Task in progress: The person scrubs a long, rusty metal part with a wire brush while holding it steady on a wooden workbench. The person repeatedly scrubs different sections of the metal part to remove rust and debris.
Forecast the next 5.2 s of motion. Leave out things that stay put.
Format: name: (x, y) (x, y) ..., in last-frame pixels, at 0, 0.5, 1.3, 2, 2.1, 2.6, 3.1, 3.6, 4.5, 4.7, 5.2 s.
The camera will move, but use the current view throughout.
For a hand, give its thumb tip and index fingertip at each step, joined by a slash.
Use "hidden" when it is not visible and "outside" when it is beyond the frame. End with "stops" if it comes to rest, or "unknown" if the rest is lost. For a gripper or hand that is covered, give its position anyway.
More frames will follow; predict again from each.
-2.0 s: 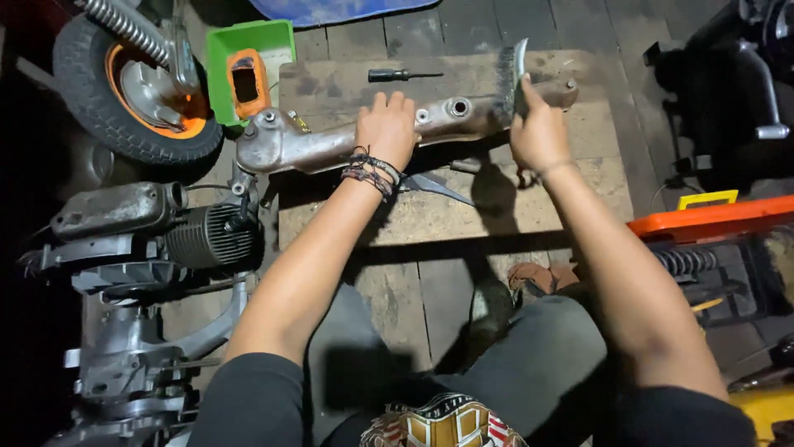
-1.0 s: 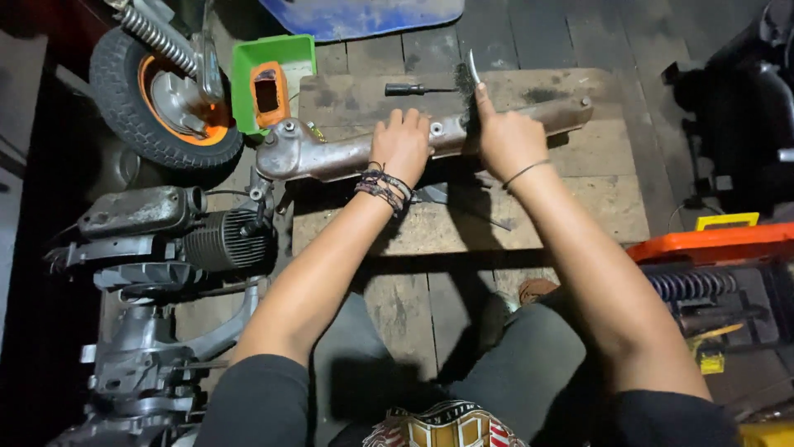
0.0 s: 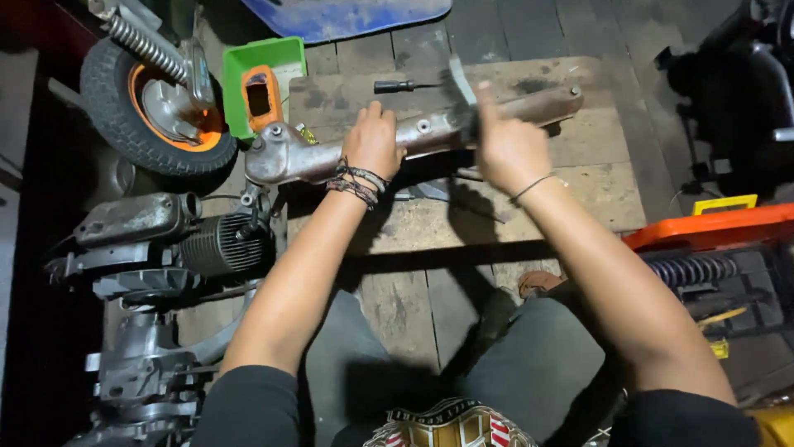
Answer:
wire brush: (470, 109) (495, 127) (507, 147) (489, 149) (474, 149) (463, 143) (477, 95) (441, 103) (446, 97) (426, 115) (471, 91)
left hand: (401, 153)/(388, 127) (405, 151)/(389, 126) (393, 153)/(388, 128) (393, 156)/(387, 131) (391, 155)/(385, 130) (371, 159)/(360, 134) (360, 155)/(356, 133) (358, 161)/(351, 141) stops
right hand: (486, 142)/(482, 92) (522, 144)/(514, 131) (532, 144)/(524, 143) (515, 145)/(504, 141) (506, 145)/(491, 141) (481, 137)/(478, 133) (509, 124)/(484, 73) (459, 134)/(436, 94) (465, 125)/(447, 84) (447, 137)/(429, 106) (495, 123)/(472, 69)

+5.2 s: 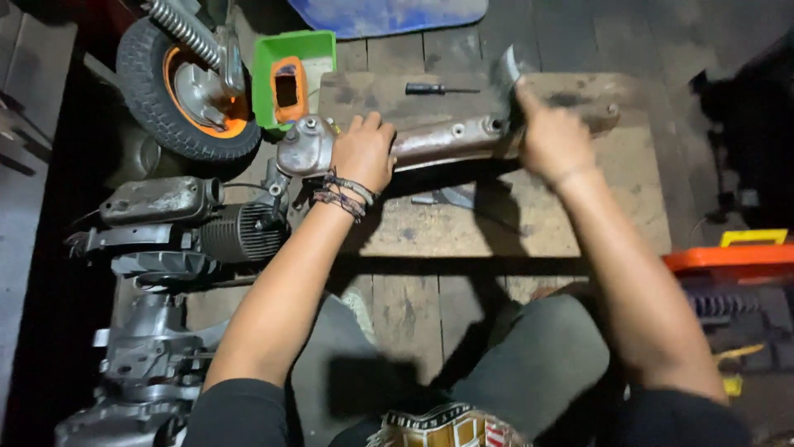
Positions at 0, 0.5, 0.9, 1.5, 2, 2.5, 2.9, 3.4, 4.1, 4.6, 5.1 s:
wire brush: (516, 102) (492, 129) (514, 123) (548, 113) (501, 122) (507, 139) (556, 130) (514, 144) (504, 132) (562, 113) (510, 145)
long rusty metal part: (444, 138) (445, 140) (446, 140) (447, 141) (447, 139) (449, 143) (450, 132) (451, 142) (455, 142) stops
left hand: (392, 157)/(386, 139) (392, 161)/(386, 141) (392, 161)/(387, 142) (425, 156)/(434, 135) (435, 143)/(441, 133) (432, 144)/(439, 132) (435, 132)/(442, 119) (438, 140)/(443, 131) (453, 138)/(449, 137) stops
right hand: (538, 137)/(519, 80) (519, 165)/(498, 117) (532, 144)/(513, 111) (553, 149)/(560, 98) (514, 158)/(502, 120) (539, 179)/(513, 147) (565, 177)/(555, 136) (550, 186)/(524, 153) (529, 169)/(507, 137) (575, 158)/(566, 115) (539, 184)/(515, 159)

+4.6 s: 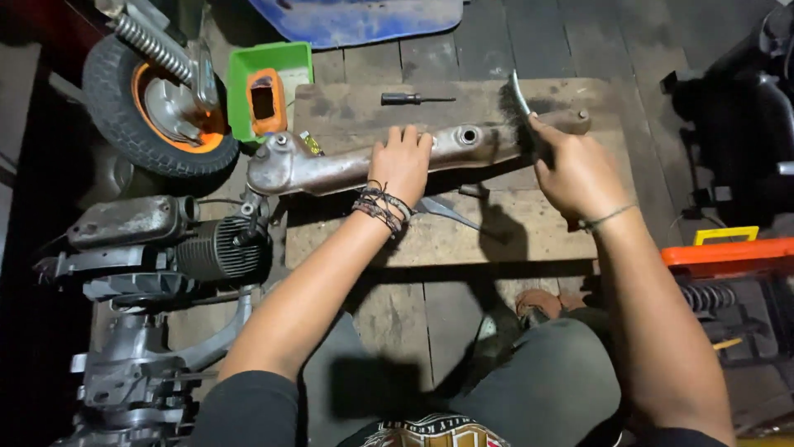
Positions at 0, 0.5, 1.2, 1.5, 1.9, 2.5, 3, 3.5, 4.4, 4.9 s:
wire brush: (527, 122) (479, 155) (516, 125) (482, 146) (475, 145) (489, 151) (488, 153) (501, 156) (514, 154) (507, 136)
left hand: (425, 149)/(421, 150) (427, 151)/(424, 151) (424, 148)/(423, 149) (423, 150)/(422, 151) (426, 153)/(425, 153) (415, 166)/(418, 149) (412, 157)/(422, 143) (421, 155)/(422, 151) (414, 172)/(420, 147) (415, 163)/(419, 149)
right hand: (543, 166)/(531, 124) (509, 193)/(486, 168) (519, 164)/(506, 127) (513, 186)/(487, 156) (498, 181)/(475, 151) (538, 185)/(503, 161) (547, 184)/(496, 155) (549, 184)/(513, 167) (563, 184)/(530, 161) (523, 160)/(515, 136)

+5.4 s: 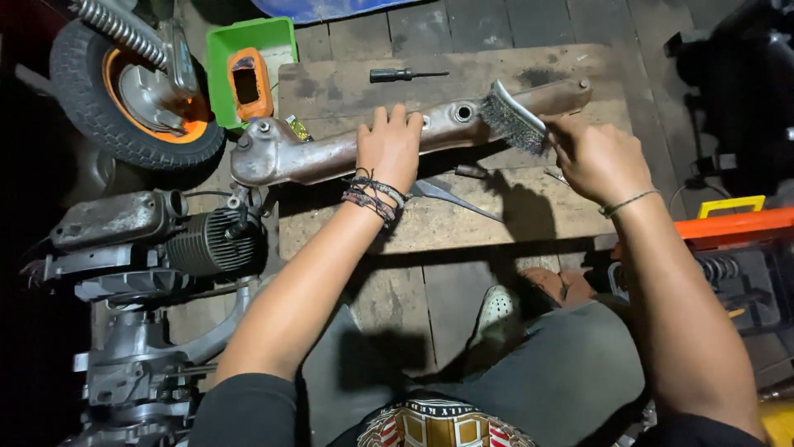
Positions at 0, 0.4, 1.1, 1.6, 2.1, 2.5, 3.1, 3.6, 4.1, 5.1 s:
wire brush: (526, 124) (496, 129) (471, 116) (468, 124) (466, 102) (524, 115) (493, 119) (513, 105) (477, 117) (482, 135)
right hand: (552, 143)/(547, 129) (528, 167)/(513, 124) (498, 154)/(473, 109) (491, 166)/(472, 120) (484, 145)/(474, 87) (535, 156)/(530, 103) (503, 155)/(493, 103) (525, 140)/(514, 90) (506, 159)/(486, 104) (520, 161)/(493, 122)

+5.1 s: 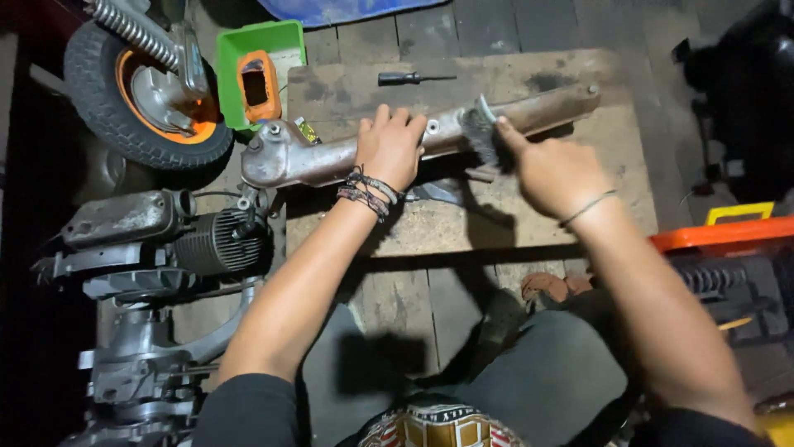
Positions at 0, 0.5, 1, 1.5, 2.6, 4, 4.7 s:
wire brush: (493, 138) (478, 114) (474, 113) (499, 145) (483, 126) (524, 118) (459, 139)
right hand: (530, 165)/(503, 125) (506, 143)/(483, 103) (502, 137)/(480, 98) (542, 182)/(508, 142) (517, 160)/(489, 121) (527, 172)/(523, 116) (470, 184)/(461, 139)

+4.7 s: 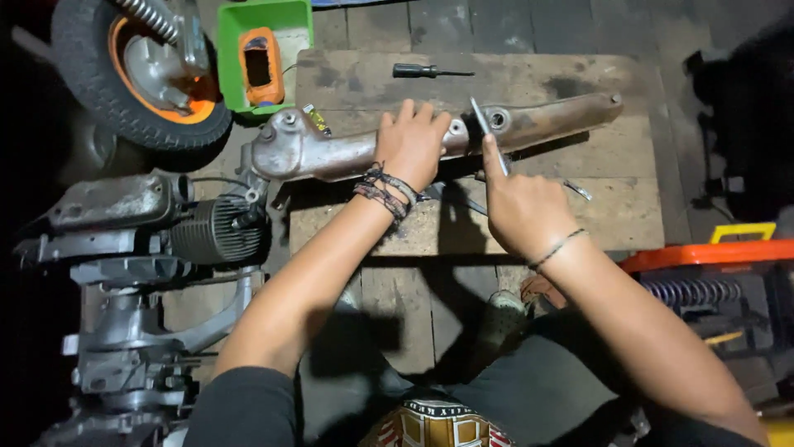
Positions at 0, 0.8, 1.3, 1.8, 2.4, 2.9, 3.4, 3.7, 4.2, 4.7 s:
wire brush: (489, 144) (505, 119) (498, 114) (494, 133) (533, 150) (509, 143) (560, 117) (524, 115) (548, 101) (503, 123)
right hand: (498, 192)/(490, 144) (517, 160)/(506, 110) (509, 166)/(503, 105) (519, 186)/(497, 134) (572, 191)/(542, 157) (555, 185)/(518, 147) (575, 167)/(559, 115) (551, 157)/(521, 111) (559, 140)/(555, 86) (525, 163)/(503, 111)

